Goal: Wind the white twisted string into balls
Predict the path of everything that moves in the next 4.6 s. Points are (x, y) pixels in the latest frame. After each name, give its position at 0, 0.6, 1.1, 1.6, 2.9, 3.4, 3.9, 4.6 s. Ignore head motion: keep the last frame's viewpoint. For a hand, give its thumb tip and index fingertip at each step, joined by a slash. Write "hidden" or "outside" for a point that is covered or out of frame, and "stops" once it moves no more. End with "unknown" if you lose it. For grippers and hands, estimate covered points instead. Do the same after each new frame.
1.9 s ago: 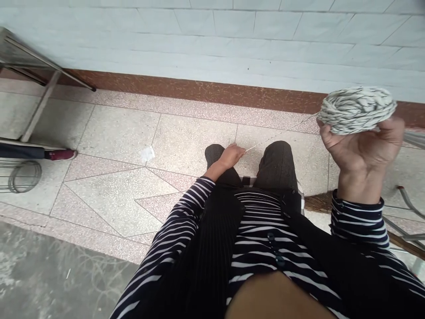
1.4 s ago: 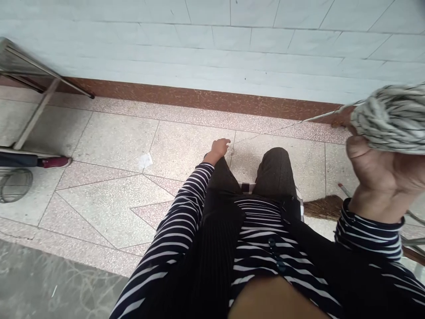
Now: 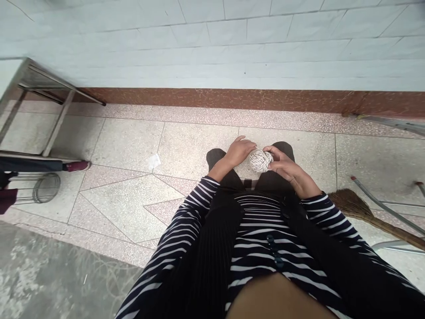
ball of white twisted string: (260, 160) (296, 139) (259, 161) (267, 161) hidden hidden (374, 87) (312, 96)
left hand: (254, 147)/(256, 150) (249, 154)/(250, 159) (257, 152)/(258, 157) (258, 149)/(262, 149) (228, 135)/(237, 130) (217, 127)/(224, 122) (209, 130)/(212, 125) (248, 153)/(246, 160)
right hand: (265, 167)/(263, 152) (295, 150)/(297, 126) (261, 163)/(258, 152) (273, 166)/(265, 147) unknown

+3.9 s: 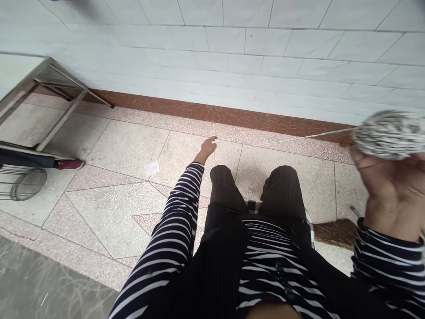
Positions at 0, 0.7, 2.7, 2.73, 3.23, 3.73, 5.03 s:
ball of white twisted string: (390, 136) (321, 129) (287, 160) (290, 156) (273, 157) (298, 143) (330, 150)
left hand: (217, 145)/(219, 141) (255, 174)/(252, 181) (269, 182)/(260, 191) (269, 184)/(260, 193) (266, 166)/(265, 156) (272, 189)/(269, 196) (256, 176)/(255, 183)
right hand: (386, 149)/(378, 127) (309, 136)/(329, 123) (282, 158)/(290, 151) (282, 158)/(290, 151) (276, 165)/(282, 149) (286, 150)/(297, 140) (335, 159)/(319, 140)

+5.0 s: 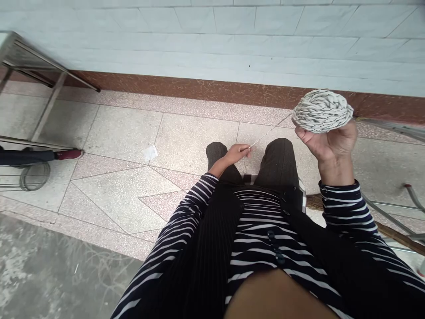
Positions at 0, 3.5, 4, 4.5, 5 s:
ball of white twisted string: (322, 111) outside (409, 48) (375, 46) (288, 84)
left hand: (250, 150)/(249, 157) (230, 127)/(230, 133) (207, 122)/(211, 125) (220, 133)/(222, 131) (282, 102)/(282, 98)
right hand: (326, 118)/(313, 102) outside unknown

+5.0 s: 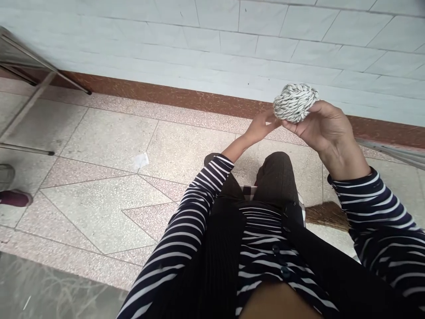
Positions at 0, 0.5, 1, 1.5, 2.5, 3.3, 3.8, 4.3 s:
ball of white twisted string: (295, 103) (359, 81) (319, 110) (301, 133) (357, 172) (295, 163) (291, 168) hidden
left hand: (283, 118)/(282, 114) (248, 139)/(249, 145) (240, 137)/(245, 131) (263, 144)/(263, 151) unknown
right hand: (299, 112)/(306, 92) (359, 94)/(375, 42) (325, 120)/(327, 91) (308, 139)/(309, 121) (386, 182)/(354, 146) (304, 170)/(292, 144) (300, 175)/(286, 146) unknown

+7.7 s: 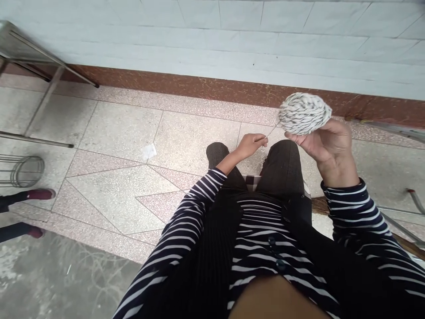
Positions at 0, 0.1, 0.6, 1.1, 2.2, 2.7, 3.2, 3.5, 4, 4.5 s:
ball of white twisted string: (304, 113) (315, 108) (291, 114) (334, 92) (335, 88) (299, 100) (275, 134) (268, 144) (270, 150) (299, 126)
left hand: (267, 140)/(265, 147) (261, 146)/(260, 152) (254, 149)/(254, 151) (242, 151)/(248, 151) (248, 137)/(248, 141) (271, 129)/(270, 139) (262, 147)/(259, 156) (265, 131)/(260, 141) (268, 135)/(269, 138) (258, 135)/(259, 140)
right hand: (309, 126)/(308, 99) (316, 124)/(318, 97) (295, 133)/(295, 91) (338, 107)/(348, 67) (336, 109)/(349, 60) (293, 119)/(305, 80) unknown

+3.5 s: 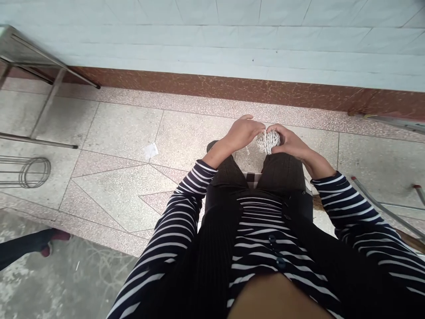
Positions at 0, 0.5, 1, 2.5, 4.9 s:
ball of white twisted string: (268, 141) (270, 148) (298, 122) (299, 99) hidden
left hand: (264, 129)/(259, 138) (268, 132)/(269, 136) (258, 133)/(260, 137) (279, 123)/(277, 111) (243, 120)/(248, 115)
right hand: (270, 151)/(267, 134) (273, 161)/(265, 133) (296, 140)/(303, 107) (301, 115)/(307, 86) unknown

